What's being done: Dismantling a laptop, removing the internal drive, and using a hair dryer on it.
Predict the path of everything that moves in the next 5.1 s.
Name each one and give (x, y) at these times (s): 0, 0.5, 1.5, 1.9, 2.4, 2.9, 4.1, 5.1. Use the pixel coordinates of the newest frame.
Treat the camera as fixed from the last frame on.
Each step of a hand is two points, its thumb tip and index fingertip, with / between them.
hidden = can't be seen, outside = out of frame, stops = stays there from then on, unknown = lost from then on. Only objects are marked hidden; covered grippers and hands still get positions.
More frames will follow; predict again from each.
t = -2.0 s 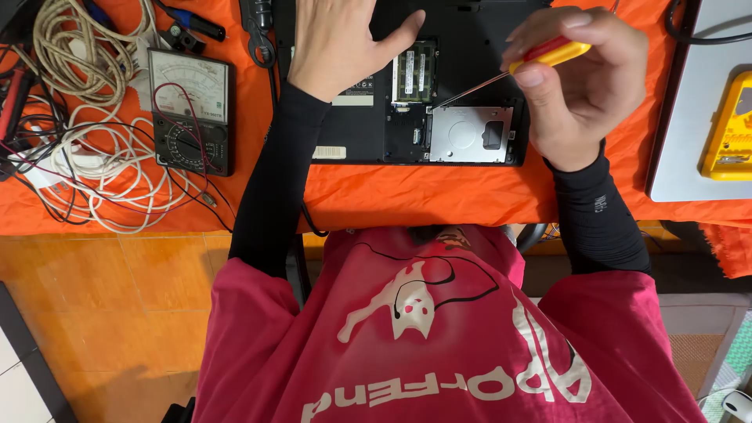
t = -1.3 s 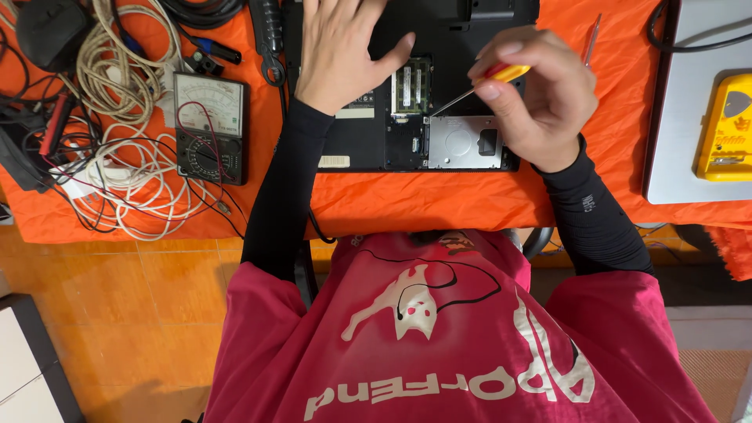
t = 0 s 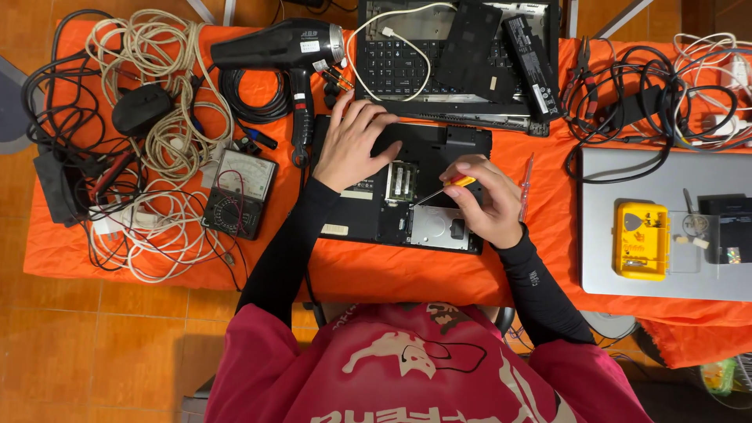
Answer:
left hand: (398, 147)/(392, 121) (401, 142)/(393, 123) (407, 142)/(403, 129) (403, 143)/(398, 129) (409, 135)/(402, 125) stops
right hand: (447, 191)/(457, 164) (451, 199)/(464, 176) (439, 176)/(440, 153) (436, 181)/(440, 163) (439, 209)/(435, 190) (439, 193)/(425, 192) (447, 196)/(424, 179) (444, 209)/(422, 187)

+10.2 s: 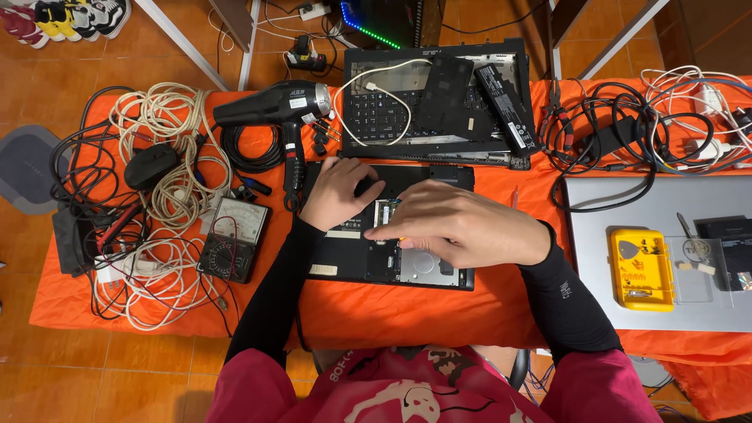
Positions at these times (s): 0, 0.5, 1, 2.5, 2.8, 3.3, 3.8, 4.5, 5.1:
right hand: (407, 249)/(371, 242) (404, 262)/(377, 245) (403, 268)/(375, 253) (402, 261)/(375, 246) (407, 249)/(379, 240) (420, 237)/(380, 236) (409, 260)/(381, 246) (410, 243)/(379, 226) (406, 251)/(381, 237)

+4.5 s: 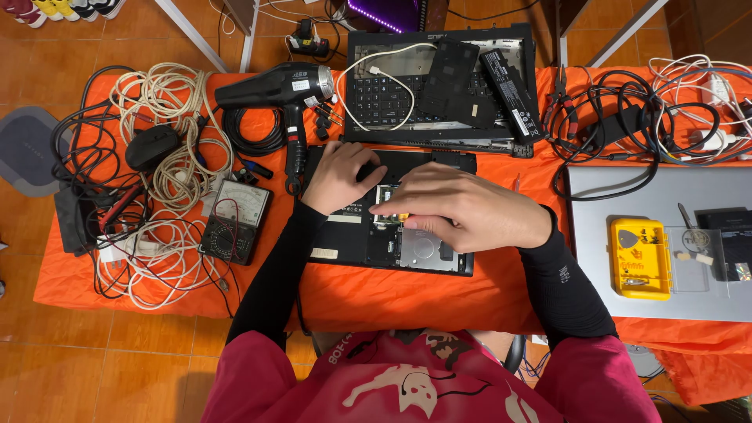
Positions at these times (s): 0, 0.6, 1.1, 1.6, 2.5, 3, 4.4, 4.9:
right hand: (407, 229)/(376, 212) (403, 237)/(378, 222) stops

